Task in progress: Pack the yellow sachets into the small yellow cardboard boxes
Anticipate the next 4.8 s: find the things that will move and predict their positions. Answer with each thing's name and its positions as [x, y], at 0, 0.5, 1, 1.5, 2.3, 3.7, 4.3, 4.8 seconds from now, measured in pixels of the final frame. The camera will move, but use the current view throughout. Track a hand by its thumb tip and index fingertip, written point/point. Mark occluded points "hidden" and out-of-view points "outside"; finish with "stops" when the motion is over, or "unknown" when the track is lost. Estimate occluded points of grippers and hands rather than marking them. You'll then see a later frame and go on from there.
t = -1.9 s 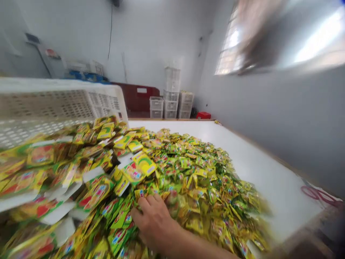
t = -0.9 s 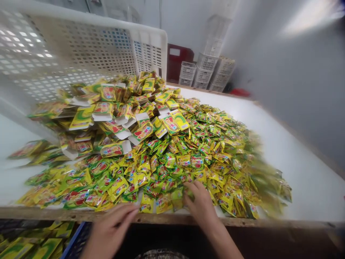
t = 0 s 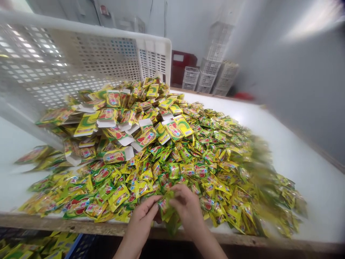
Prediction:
small yellow cardboard box: [145, 137] [145, 137] [150, 155] [150, 193] [153, 210] [155, 211] [158, 216] hidden
bunch of yellow-green sachets: [166, 202] [166, 199] [186, 186] [164, 204] [151, 205] hidden hidden hidden
left hand: [161, 201]/[165, 196] [158, 191]/[162, 192] [146, 163]/[152, 152] [150, 194]/[149, 180] [156, 212]/[159, 196] [148, 211]/[150, 198] [157, 219]/[162, 213] unknown
right hand: [172, 202]/[171, 192] [168, 212]/[167, 205] [183, 197]/[183, 190] [158, 214]/[161, 207] [158, 203]/[157, 210] [156, 207]/[154, 202] [167, 220]/[155, 214] [169, 176]/[175, 164]

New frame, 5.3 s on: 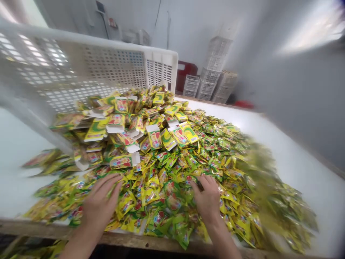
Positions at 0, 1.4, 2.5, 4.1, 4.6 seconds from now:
small yellow cardboard box: [123, 162] [168, 210] [166, 212] [161, 222] hidden
bunch of yellow-green sachets: [198, 184] [177, 201] hidden hidden hidden
left hand: [124, 178]/[127, 173] [165, 213]/[167, 203] [171, 219]/[171, 203] [163, 230]/[170, 224] unknown
right hand: [192, 181]/[193, 182] [179, 199]/[176, 196] [169, 215]/[168, 218] [173, 230]/[165, 225] [105, 215]/[99, 208]

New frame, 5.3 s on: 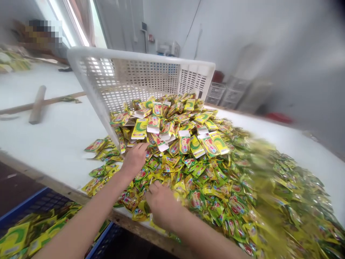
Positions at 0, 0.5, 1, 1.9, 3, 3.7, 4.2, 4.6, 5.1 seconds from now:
small yellow cardboard box: hidden [160, 165] [160, 171] [190, 213] [190, 226] [190, 224] [194, 229] [194, 226] [159, 214]
small yellow cardboard box: [157, 141] [165, 153] [148, 173] stops
bunch of yellow-green sachets: [148, 201] [176, 198] [194, 196] [200, 195] hidden hidden hidden hidden hidden
left hand: [146, 150]/[150, 144] [153, 173]/[159, 167] [162, 178]/[156, 168] [198, 218]/[186, 199] [185, 222]/[191, 217] [184, 217]/[186, 206] [189, 233]/[195, 226] [188, 231]/[193, 216] [153, 217]/[153, 199]
right hand: [152, 210]/[148, 202] [175, 209]/[174, 204] [191, 195]/[192, 194] [199, 197]/[197, 190] [195, 224]/[192, 223] [196, 220]/[194, 214] [200, 236]/[196, 227] [202, 232]/[201, 226] [201, 200]/[196, 199]

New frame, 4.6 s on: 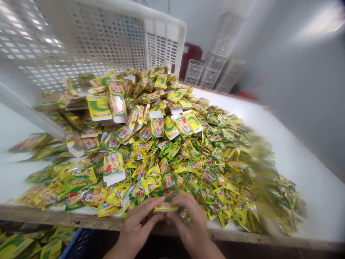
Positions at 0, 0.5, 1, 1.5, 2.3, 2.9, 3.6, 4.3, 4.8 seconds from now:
small yellow cardboard box: [166, 209] [125, 209] hidden hidden hidden hidden hidden hidden hidden
small yellow cardboard box: [114, 167] [114, 167] [114, 167] [111, 166] [162, 193] [164, 197] [163, 195] [155, 199] [156, 207]
bunch of yellow-green sachets: hidden [168, 182] [146, 188] [153, 175] [174, 180] [170, 184] [167, 182] hidden hidden
left hand: [161, 214]/[164, 199] [118, 214]/[115, 195] [64, 200]/[76, 182] [107, 172]/[119, 158] [163, 195]/[160, 182] [165, 197]/[162, 182] [169, 197]/[162, 184] [160, 204]/[158, 192] [150, 200]/[155, 198]
right hand: [173, 212]/[172, 207] [173, 183]/[168, 182] [154, 189]/[148, 189] [155, 198]/[148, 191] [172, 179]/[171, 175] [182, 187]/[174, 191] [171, 188]/[164, 177] [158, 200]/[155, 198] [169, 199]/[170, 192]

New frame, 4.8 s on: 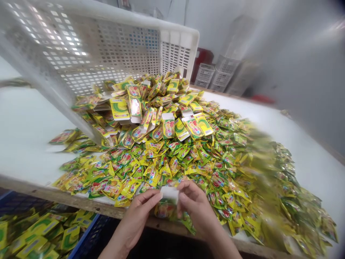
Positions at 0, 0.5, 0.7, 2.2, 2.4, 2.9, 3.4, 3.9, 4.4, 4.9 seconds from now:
small yellow cardboard box: [169, 126] [169, 126] [169, 126] [169, 126] [169, 126] [169, 126] [174, 155] [169, 192] [172, 195] [168, 194]
bunch of yellow-green sachets: hidden hidden hidden [185, 182] [185, 181] [189, 176] [209, 164] [178, 178] [183, 187] hidden
left hand: [161, 195]/[166, 194] [160, 197]/[162, 189] [160, 196]/[162, 189] [150, 187]/[151, 183] [181, 178]/[183, 178] [182, 170]/[182, 171] [175, 156]/[171, 152] [172, 190]/[167, 184] [170, 198]/[170, 192] [171, 202]/[171, 192]
right hand: [180, 196]/[180, 190] [168, 198]/[163, 194] [167, 197]/[166, 192] [184, 181]/[186, 178] [185, 183]/[186, 177] [189, 179]/[190, 179] [205, 165]/[206, 160] [185, 185]/[177, 180] [183, 190]/[181, 190] [172, 197]/[169, 198]

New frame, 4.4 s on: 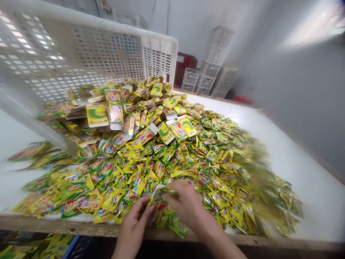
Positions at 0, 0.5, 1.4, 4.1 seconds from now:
small yellow cardboard box: [158, 201] [152, 202] [144, 210] hidden
left hand: [155, 205]/[155, 199] [155, 209]/[155, 199] [140, 205]/[142, 194] [187, 229]/[186, 232]
right hand: [167, 195]/[165, 195] [155, 204]/[152, 206] [150, 203]/[144, 197] [214, 196]/[212, 192]

